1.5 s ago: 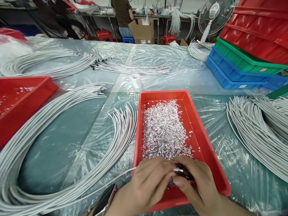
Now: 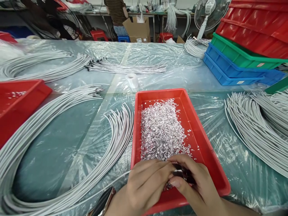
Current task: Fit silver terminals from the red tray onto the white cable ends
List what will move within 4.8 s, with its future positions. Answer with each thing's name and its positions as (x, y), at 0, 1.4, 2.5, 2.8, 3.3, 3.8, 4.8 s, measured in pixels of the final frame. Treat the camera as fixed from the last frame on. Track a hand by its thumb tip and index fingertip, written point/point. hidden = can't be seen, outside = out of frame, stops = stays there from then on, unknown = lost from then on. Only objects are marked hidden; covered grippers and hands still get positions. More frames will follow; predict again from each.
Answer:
small dark snips: (182, 173) (203, 178) (193, 159) (193, 160) (193, 163) (205, 164) (204, 179)
white cable: (103, 190) (101, 185) (113, 173) (113, 173) (113, 173) (113, 178) (104, 183)
left hand: (166, 175)/(174, 171) (168, 170)/(176, 164) (170, 181)/(180, 174) (170, 181)/(180, 174) (166, 183)/(181, 177) (167, 164)/(175, 162) (169, 167)/(177, 167)
right hand: (169, 179)/(167, 164) (184, 172)/(179, 168) (181, 178)/(188, 178) (181, 179)/(188, 178) (181, 179)/(189, 183) (182, 166)/(183, 164) (183, 167)/(181, 169)

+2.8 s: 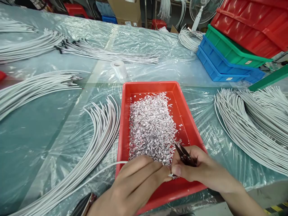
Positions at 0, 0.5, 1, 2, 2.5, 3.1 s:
small dark snips: (185, 156) (185, 159) (197, 160) (196, 176) (193, 174) (192, 175)
white cable: (90, 179) (90, 179) (89, 187) (77, 192) stops
left hand: (160, 180)/(171, 172) (155, 182)/(172, 175) (157, 163)/(166, 160) (160, 165)/(168, 164) (158, 166)/(167, 162) (156, 166)/(167, 159)
right hand: (172, 177)/(179, 175) (172, 177)/(180, 179) (173, 163)/(174, 161) (175, 164)/(172, 167) (174, 163)/(169, 168) (174, 164)/(169, 168)

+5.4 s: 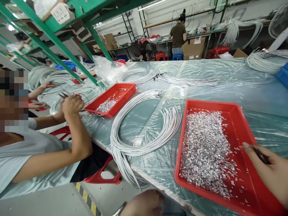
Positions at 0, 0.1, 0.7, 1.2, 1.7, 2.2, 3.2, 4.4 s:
small dark snips: hidden (258, 155) (256, 154) (256, 156) (244, 167) (236, 166) (231, 166) (236, 166)
white cable: hidden hidden hidden (164, 156) (167, 151) (169, 147) stops

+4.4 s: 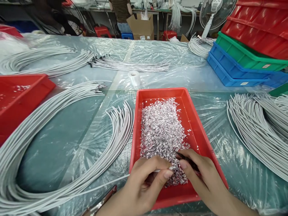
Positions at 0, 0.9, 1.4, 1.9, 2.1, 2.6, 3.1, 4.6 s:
small dark snips: (188, 161) (205, 184) (200, 173) (197, 165) (195, 163) (194, 159) (194, 160) (200, 169)
white cable: (99, 187) (103, 184) (108, 183) (113, 177) (115, 177) (118, 175) (118, 175) (110, 179)
left hand: (167, 171)/(170, 174) (176, 175)/(181, 182) (177, 174)/(181, 179) (173, 176)/(181, 176) (174, 177)/(182, 176) (175, 177)/(183, 174) (173, 178)/(181, 173) (173, 165)/(174, 181)
right hand: (182, 164)/(178, 161) (190, 176)/(184, 173) (194, 176)/(191, 180) (185, 170)/(189, 175) (184, 170)/(187, 174) (183, 172)/(188, 171) (183, 171)/(189, 173) (180, 168)/(182, 171)

